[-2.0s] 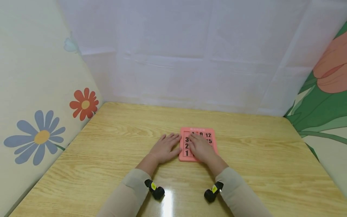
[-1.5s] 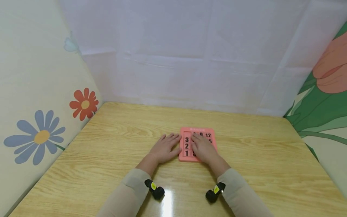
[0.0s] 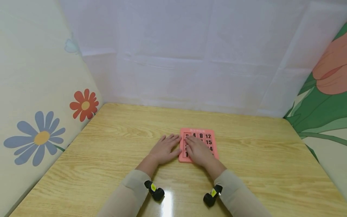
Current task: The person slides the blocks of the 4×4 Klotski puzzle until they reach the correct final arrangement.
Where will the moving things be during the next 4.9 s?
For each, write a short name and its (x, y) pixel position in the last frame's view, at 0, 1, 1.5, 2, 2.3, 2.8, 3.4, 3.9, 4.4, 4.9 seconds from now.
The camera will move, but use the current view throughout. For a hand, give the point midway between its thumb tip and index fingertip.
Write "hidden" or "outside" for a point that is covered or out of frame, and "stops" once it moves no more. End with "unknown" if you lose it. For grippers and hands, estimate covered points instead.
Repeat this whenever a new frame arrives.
right hand: (174, 141) (176, 142) (177, 148) (176, 152) (176, 150) (175, 147) (175, 146) (176, 152) (176, 159) (176, 160)

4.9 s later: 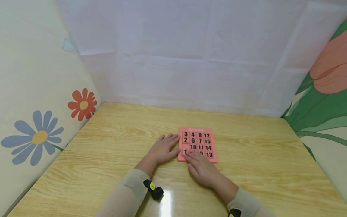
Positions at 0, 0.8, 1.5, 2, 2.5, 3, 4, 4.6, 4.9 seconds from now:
pink number 5 tile: hidden hidden hidden (193, 154) (188, 154) stops

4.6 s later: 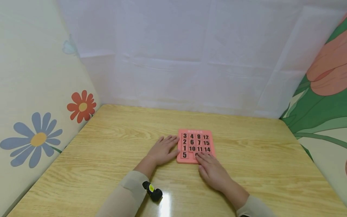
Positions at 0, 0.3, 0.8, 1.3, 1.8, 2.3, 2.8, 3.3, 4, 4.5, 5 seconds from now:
pink number 13 tile: (208, 156) (208, 156) (208, 156) (208, 156) (208, 156) (203, 156) stops
right hand: (186, 160) (183, 160) (181, 160) (191, 159) (197, 160) (192, 160) (190, 160) (191, 158) (194, 151) (194, 154) (195, 158)

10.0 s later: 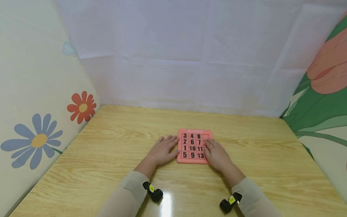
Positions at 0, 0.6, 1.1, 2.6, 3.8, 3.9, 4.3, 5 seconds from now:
pink number 8 tile: (199, 136) (199, 136) (199, 136) (205, 137) stops
right hand: (193, 143) (194, 144) (187, 141) (188, 140) (178, 140) (177, 139) (173, 138) (178, 138)

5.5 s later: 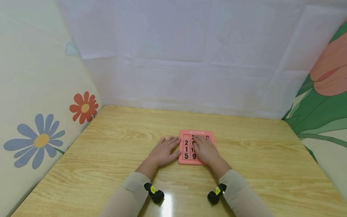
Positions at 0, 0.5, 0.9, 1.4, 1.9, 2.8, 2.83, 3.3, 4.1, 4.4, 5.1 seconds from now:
pink number 5 tile: (187, 156) (187, 156) (187, 156) (187, 156) (187, 154) (187, 150) stops
right hand: (182, 139) (183, 140) (179, 147) (176, 157) unknown

